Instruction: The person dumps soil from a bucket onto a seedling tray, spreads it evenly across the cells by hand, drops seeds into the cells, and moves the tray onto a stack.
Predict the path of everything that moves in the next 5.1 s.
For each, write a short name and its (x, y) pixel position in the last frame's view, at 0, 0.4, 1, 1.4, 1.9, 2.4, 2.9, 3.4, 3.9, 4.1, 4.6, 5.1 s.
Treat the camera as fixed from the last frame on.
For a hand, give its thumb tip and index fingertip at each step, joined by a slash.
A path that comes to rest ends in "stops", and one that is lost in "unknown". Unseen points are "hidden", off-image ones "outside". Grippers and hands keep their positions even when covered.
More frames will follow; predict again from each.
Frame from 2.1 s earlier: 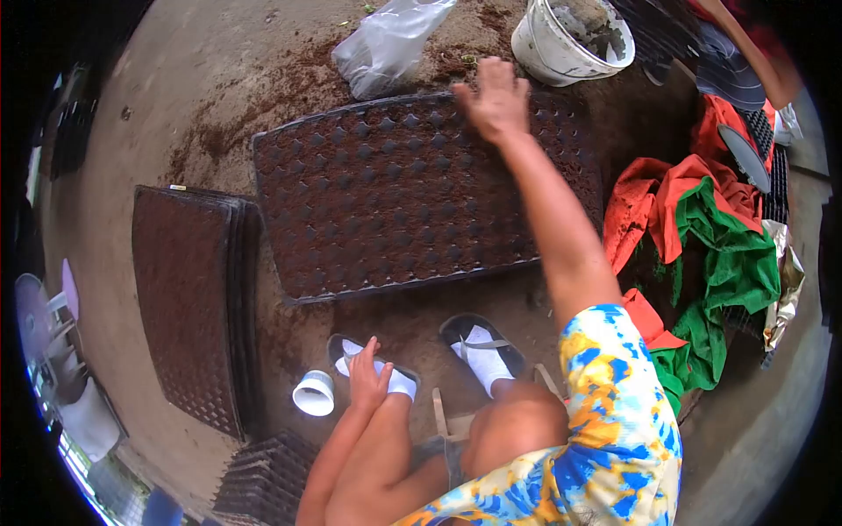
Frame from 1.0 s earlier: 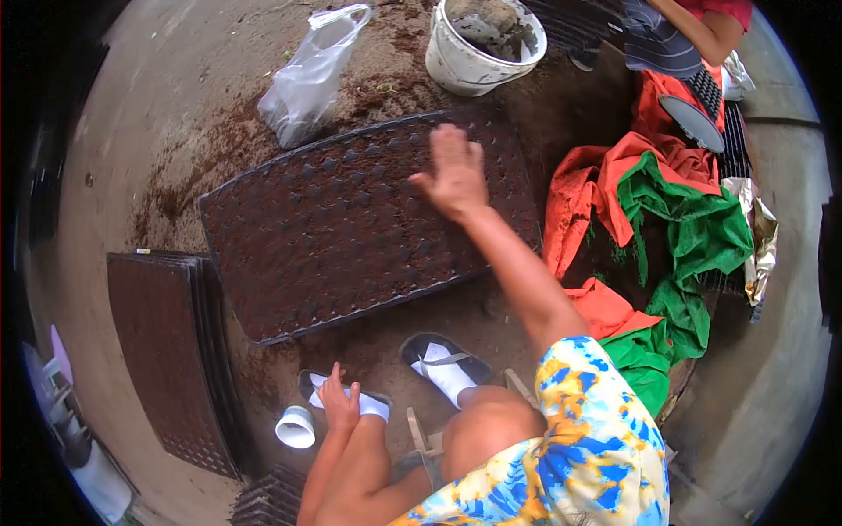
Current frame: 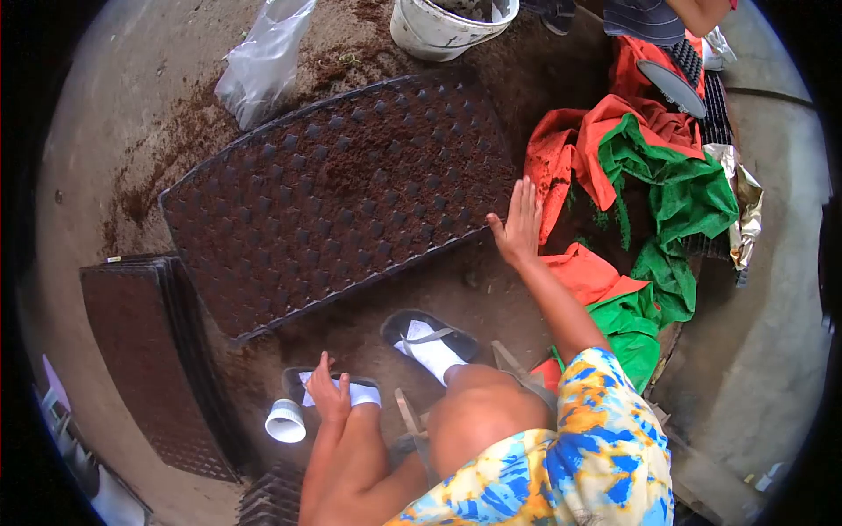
right hand: (484, 210)/(520, 174) (425, 103)/(464, 74) (319, 161)/(337, 100) (386, 134)/(404, 80) (342, 114)/(358, 65) (170, 232)/(174, 169) (423, 98)/(458, 74) (224, 331)/(182, 311) (181, 277)/(157, 228) (270, 155)/(274, 99) (370, 100)/(393, 57) (544, 203)/(573, 185)

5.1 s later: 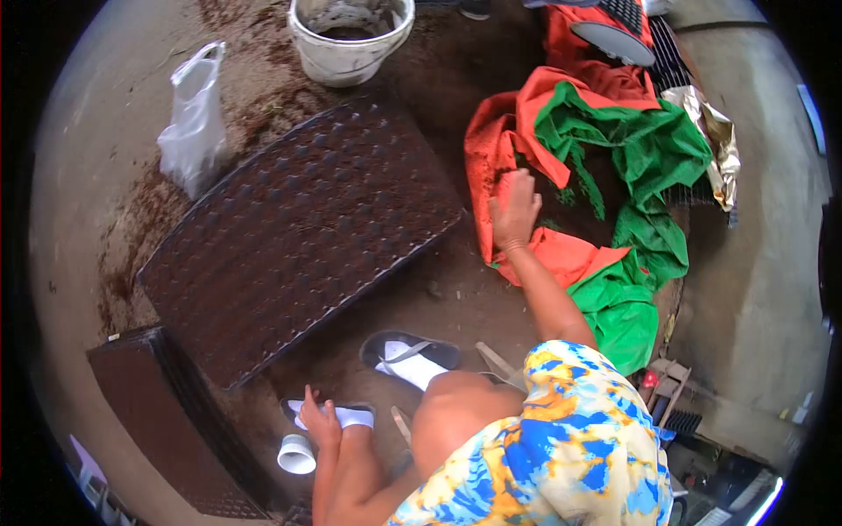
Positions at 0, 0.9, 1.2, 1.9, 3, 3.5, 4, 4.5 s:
left hand: (330, 400)/(307, 386) (332, 401)/(308, 387) (332, 402)/(307, 387) (339, 404)/(306, 389) (334, 408)/(305, 393) (333, 405)/(307, 390) (253, 418)/(236, 410) (193, 370)/(181, 364)
right hand: (488, 199)/(515, 173) (475, 205)/(472, 194) (406, 251)/(447, 188) (326, 124)/(342, 81) (219, 203)/(224, 150) (268, 408)/(225, 388) (286, 320)/(266, 265) (362, 126)/(395, 94)

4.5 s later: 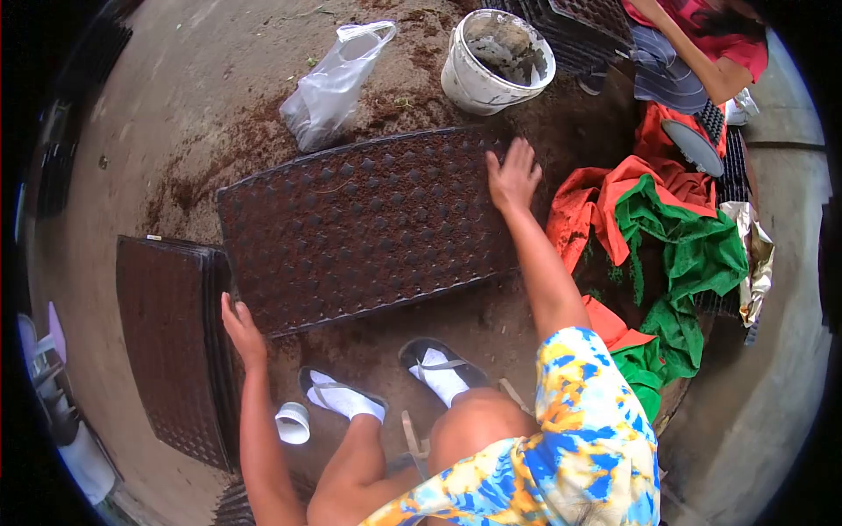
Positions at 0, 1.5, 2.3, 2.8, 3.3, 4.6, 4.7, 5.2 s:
soil-filled black seedling tray: (374, 226) (160, 356) (161, 349) stops
small gray stone dibber: hidden hidden hidden hidden hidden (509, 240) (513, 208) (498, 187)
left hand: (239, 303)/(224, 293) (173, 477)/(180, 478) (181, 461)/(176, 467) (301, 420)/(264, 428) (295, 418)/(260, 424) (251, 323)/(247, 321) stops
right hand: (487, 154)/(520, 139) (130, 216)/(135, 201) (297, 370)/(264, 333) (355, 161)/(372, 122) (322, 311)/(313, 264) (496, 245)/(503, 233) (501, 215)/(504, 205) (506, 187)/(497, 175)

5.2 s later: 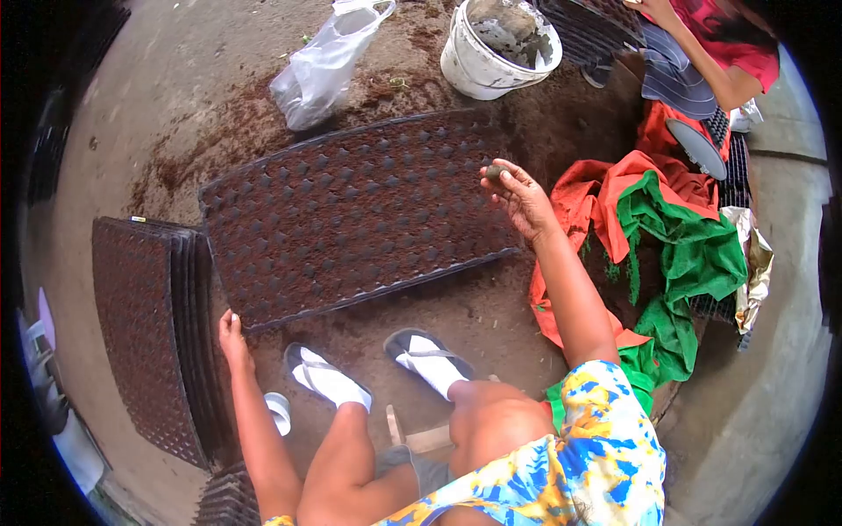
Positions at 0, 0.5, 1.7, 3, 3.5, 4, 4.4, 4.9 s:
small gray stone dibber: (496, 172) (482, 122) (510, 181) (531, 215) (513, 198) (510, 198) (516, 229) (500, 227)
left hand: (234, 315)/(230, 307) (236, 315)/(231, 309) (235, 315)/(230, 308) (234, 314)/(229, 307) (217, 281)/(215, 277) (216, 295)/(214, 291) (223, 298)/(214, 294) (225, 307)/(215, 294)
right hand: (505, 173)/(495, 160) (481, 123)/(481, 115) (506, 183)/(506, 175) (532, 217)/(534, 206) (507, 190)/(509, 197) (505, 195)/(503, 199) (513, 232)/(518, 215) (505, 233)/(497, 224)

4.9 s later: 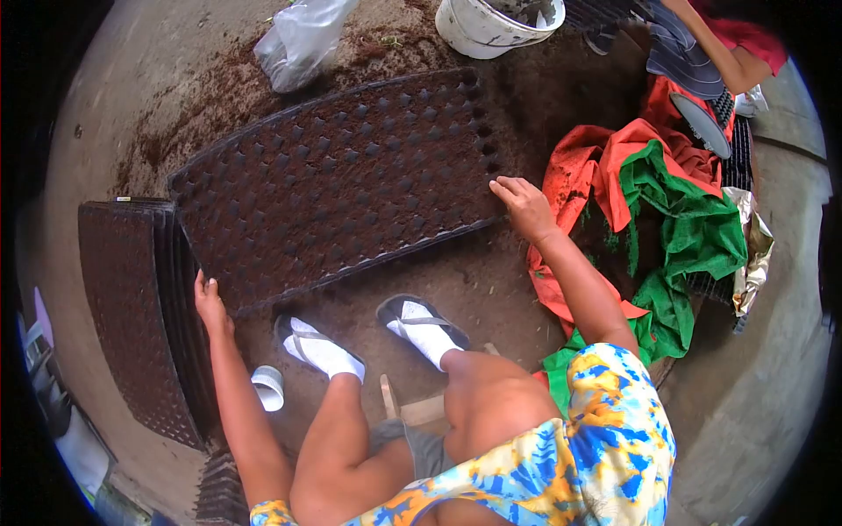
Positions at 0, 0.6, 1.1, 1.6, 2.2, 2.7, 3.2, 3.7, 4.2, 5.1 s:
small gray stone dibber: (497, 188) (507, 210) (491, 213) (480, 177) (471, 137) (461, 98) (451, 74) (446, 98) (449, 120) (464, 181)
right hand: (503, 195)/(494, 185) (507, 215)/(506, 203) (493, 218)/(490, 208) (481, 182)/(479, 172) (473, 142)/(471, 135) (463, 103)/(460, 95) (448, 80)/(444, 72) (445, 101)/(441, 94) (454, 126)/(450, 119) (464, 183)/(461, 177)

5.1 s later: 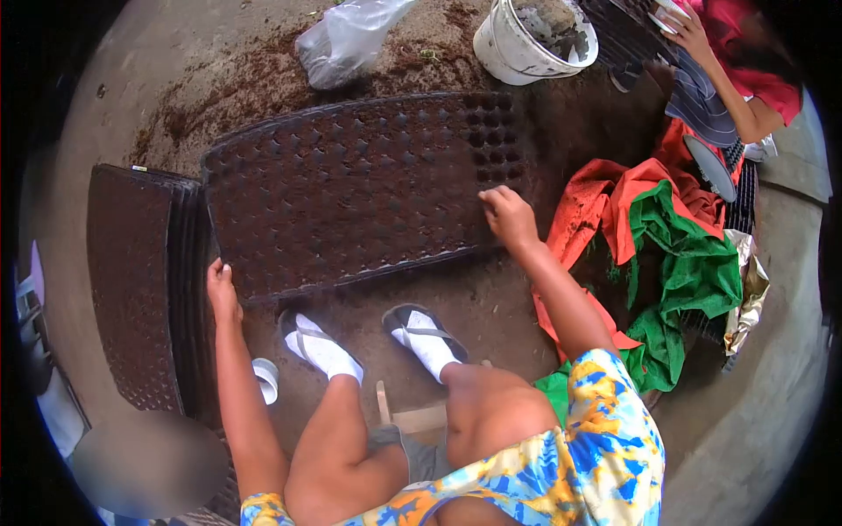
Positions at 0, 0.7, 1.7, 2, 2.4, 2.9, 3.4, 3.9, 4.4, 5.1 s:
small gray stone dibber: (487, 201) (489, 238) (446, 226) (443, 206) (445, 176) (432, 144) (433, 121) (450, 103) (459, 142) (462, 182)
right hand: (487, 203)/(485, 197) (492, 242)/(490, 235) (454, 235)/(444, 222) (450, 211)/(440, 200) (449, 181)/(441, 170) (438, 151)/(428, 137) (439, 123)/(429, 117) (453, 107)/(445, 99) (462, 146)/(453, 137) (467, 186)/(458, 176)

